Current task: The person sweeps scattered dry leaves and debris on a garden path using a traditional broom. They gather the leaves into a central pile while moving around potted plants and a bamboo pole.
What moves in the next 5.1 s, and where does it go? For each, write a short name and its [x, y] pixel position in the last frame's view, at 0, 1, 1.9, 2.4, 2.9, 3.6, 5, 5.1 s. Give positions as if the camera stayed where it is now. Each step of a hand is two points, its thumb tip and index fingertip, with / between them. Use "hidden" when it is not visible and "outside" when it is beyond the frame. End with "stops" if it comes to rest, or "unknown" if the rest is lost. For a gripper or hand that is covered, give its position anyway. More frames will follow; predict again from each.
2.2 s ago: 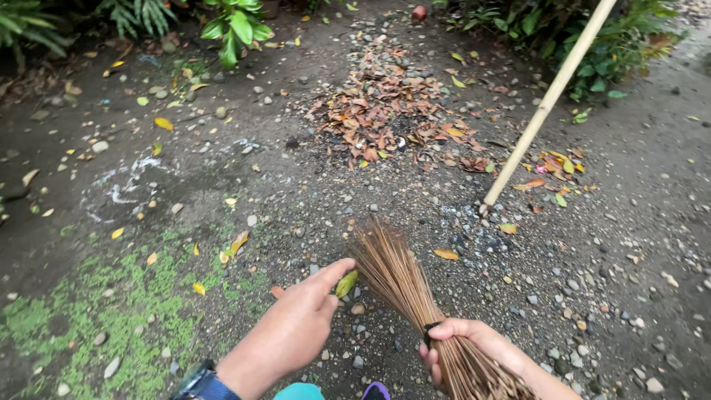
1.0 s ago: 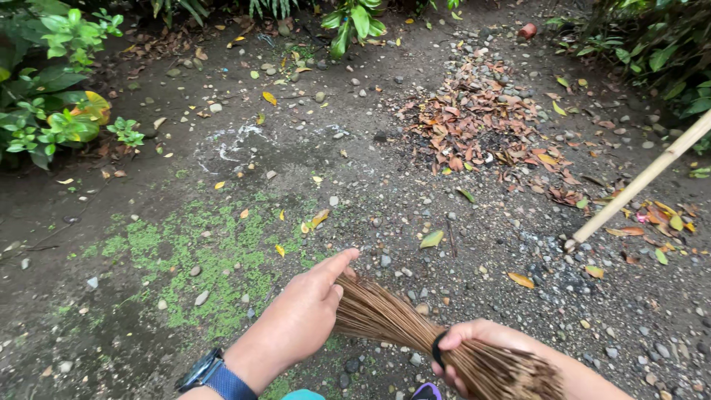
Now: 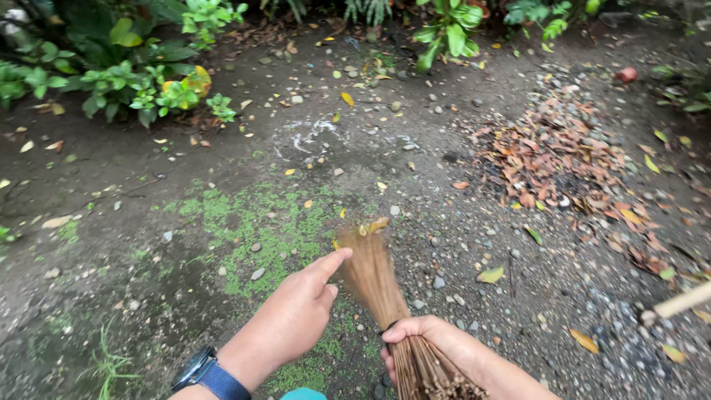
brown stick broom: [394, 322] [393, 236] [380, 196] [328, 180] [324, 159] [308, 155] [331, 136] [332, 130]
curled yellow-brown leaf: [377, 226] [374, 224] [427, 185] [431, 182] [431, 182] [431, 182] hidden hidden
left hand: [332, 287]/[345, 250] [321, 225]/[309, 190] [332, 182]/[316, 156] [280, 145]/[269, 120] [260, 127]/[252, 107] [263, 123]/[256, 103] [278, 88]/[264, 71] [280, 87]/[267, 72]
right hand: [390, 336]/[389, 348] [385, 237]/[387, 247] [362, 195]/[364, 207] [315, 173]/[318, 186] [323, 150]/[319, 160] [299, 151]/[302, 160] [327, 139]/[330, 147] [324, 131]/[328, 139]

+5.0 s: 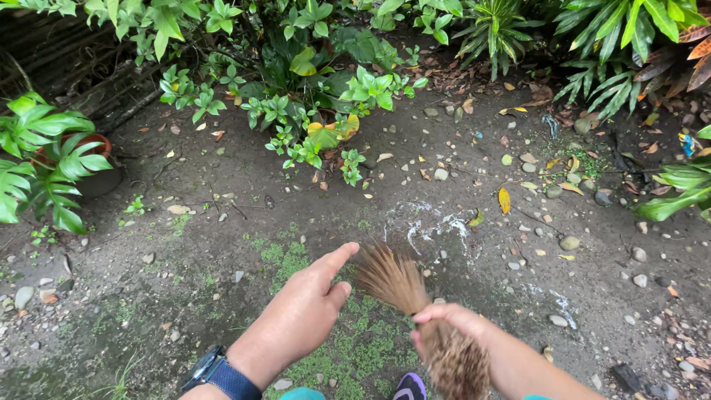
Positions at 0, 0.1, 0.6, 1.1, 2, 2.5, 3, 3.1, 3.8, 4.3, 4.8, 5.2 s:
brown stick broom: [424, 317] [433, 308] [489, 311] [437, 272] [338, 194] [372, 185] [446, 203] [445, 207] [512, 236] [551, 247] [573, 229] [575, 197]
left hand: [348, 286]/[354, 240] [352, 285]/[359, 240] [380, 268]/[385, 226] [385, 247]/[387, 207] [317, 135]/[320, 108] [311, 132]/[312, 112] [369, 137]/[373, 114] [382, 144]/[386, 123] [477, 162]/[484, 139] [525, 153]/[528, 129] [558, 156]/[557, 133] [563, 122]/[563, 103]
right hand: [416, 321]/[416, 329] [419, 305]/[420, 314] [493, 295]/[484, 307] [419, 255]/[410, 267] [327, 189]/[325, 200] [352, 184]/[348, 191] [429, 191]/[425, 197] [433, 196]/[430, 202] [505, 224]/[493, 233] [550, 228]/[540, 235] [567, 211]/[560, 221] [567, 180]/[556, 186]

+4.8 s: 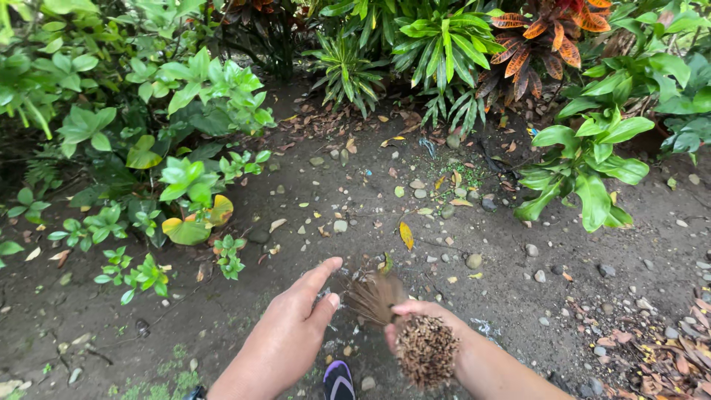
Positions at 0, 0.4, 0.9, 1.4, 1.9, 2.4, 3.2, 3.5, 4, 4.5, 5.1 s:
brown stick broom: [405, 328] [396, 293] [406, 278] [410, 259] [406, 231] [350, 197] [346, 198] [309, 212] [293, 220] [293, 218] [294, 208]
left hand: [335, 296]/[336, 255] [340, 240]/[341, 207] [339, 214]/[341, 185] [325, 201]/[324, 173] [306, 180]/[299, 154] [303, 173]/[286, 149] [275, 184]/[254, 166] [261, 185]/[241, 168] [239, 190]/[217, 176] [242, 192]/[223, 177] [250, 197]/[231, 180]
right hand: [396, 307]/[392, 321] [385, 273]/[375, 286] [386, 278]/[383, 287] [390, 247]/[387, 253] [394, 220]/[392, 230] [365, 208]/[342, 208] [333, 189]/[331, 200] [293, 210]/[296, 219] [276, 217]/[283, 225] [275, 216]/[281, 227] [275, 206]/[279, 217]

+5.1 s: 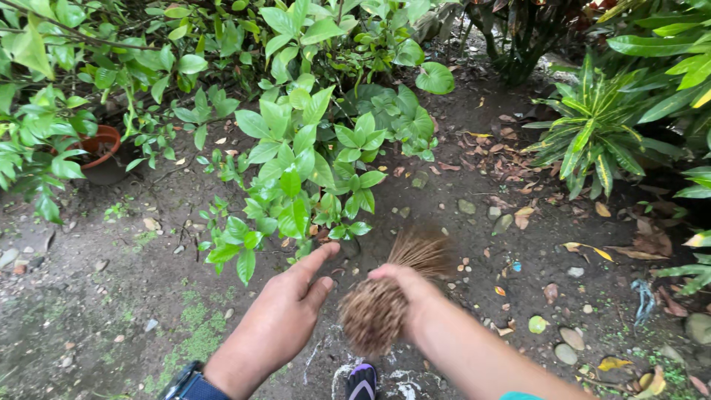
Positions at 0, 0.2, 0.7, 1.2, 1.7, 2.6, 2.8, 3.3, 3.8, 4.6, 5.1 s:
brown stick broom: [392, 289] [388, 292] [400, 303] [448, 340] outside outside [487, 358] [466, 318] [475, 292] [494, 256] [504, 292]
left hand: [332, 282]/[335, 243] [339, 284]/[343, 245] [352, 288]/[357, 248] [385, 296]/[391, 250] [422, 315]/[431, 270] [431, 326]/[442, 280] [462, 279]/[453, 247] [497, 229]/[478, 210] [506, 203]/[481, 192] [484, 205]/[457, 195] [484, 222]/[456, 209]
right hand: [376, 273]/[371, 286] [379, 282]/[376, 296] [388, 287]/[385, 297] [427, 328]/[422, 342] [507, 364]/[496, 377] [498, 372]/[485, 382] [473, 329]/[465, 339] [449, 304]/[450, 314] [466, 293]/[464, 307] [481, 241]/[475, 254] [499, 263]/[484, 273]

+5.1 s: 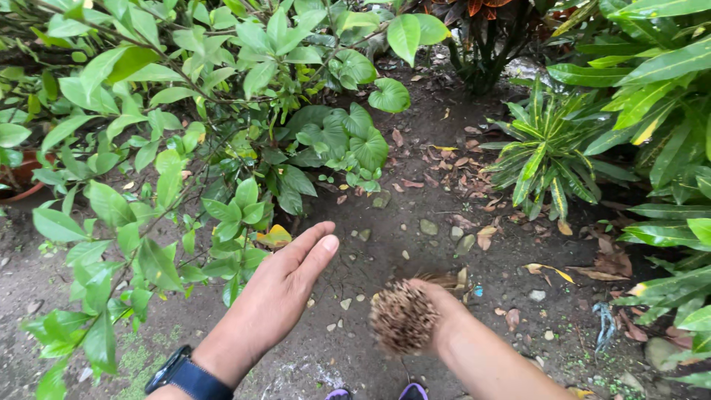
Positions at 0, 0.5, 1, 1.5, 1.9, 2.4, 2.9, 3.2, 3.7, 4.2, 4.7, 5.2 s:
brown stick broom: [408, 311] [448, 299] [443, 235] [463, 261] [476, 237] [496, 266] [493, 315] [438, 358] [429, 369] [431, 381] [429, 382] outside
left hand: [330, 243]/[329, 226] [338, 262]/[335, 239] [320, 255]/[324, 236] [329, 246]/[339, 231] [325, 259]/[339, 243] [345, 266]/[359, 249] [380, 291]/[390, 269] [405, 296]/[412, 275] [425, 301]/[429, 282] [425, 296]/[433, 281] [420, 287]/[430, 275] [432, 317]/[440, 299]
right hand: [404, 279]/[390, 290] [436, 271]/[418, 270] [452, 213]/[439, 216] [478, 240]/[461, 227] [497, 216]/[487, 197] [520, 249]/[513, 223] [513, 319]/[499, 289] [455, 326]/[433, 330] [452, 343]/[437, 332] [429, 355]/[421, 360] [422, 358]/[414, 362] outside

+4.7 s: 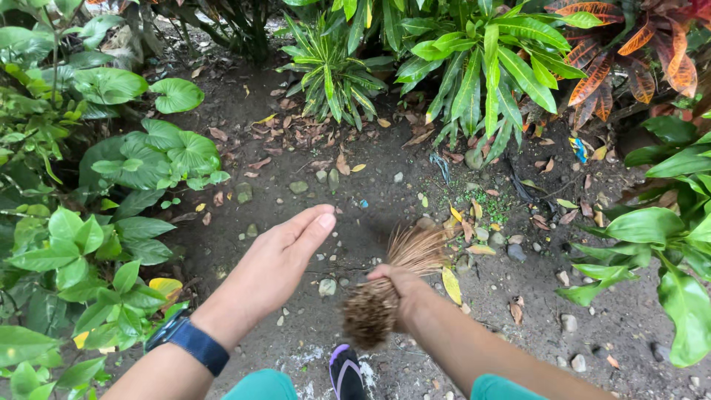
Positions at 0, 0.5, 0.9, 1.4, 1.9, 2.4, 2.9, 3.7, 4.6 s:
brown stick broom: [389, 286] [435, 291] [482, 313] [500, 351] [530, 352] [546, 345] [512, 334] [482, 285] [490, 262]
long yellow leaf: [451, 286] [451, 286] [451, 286] [451, 286] [451, 286] [451, 286] [451, 286] [451, 286] [572, 290]
left hand: [327, 223]/[327, 213] [351, 234]/[347, 222] [414, 250]/[400, 235] [470, 285]/[448, 266] [493, 291]/[469, 270] [505, 292]/[478, 270] [489, 274]/[465, 255] [459, 192]/[447, 189] [477, 161]/[466, 164]
right hand: [372, 276]/[370, 284] [428, 268]/[419, 271] [475, 289]/[468, 295] [490, 325]/[479, 335] [512, 332]/[505, 337] [536, 316]/[525, 327] [493, 329]/[495, 340] [469, 264]/[466, 272] [475, 238]/[466, 236]

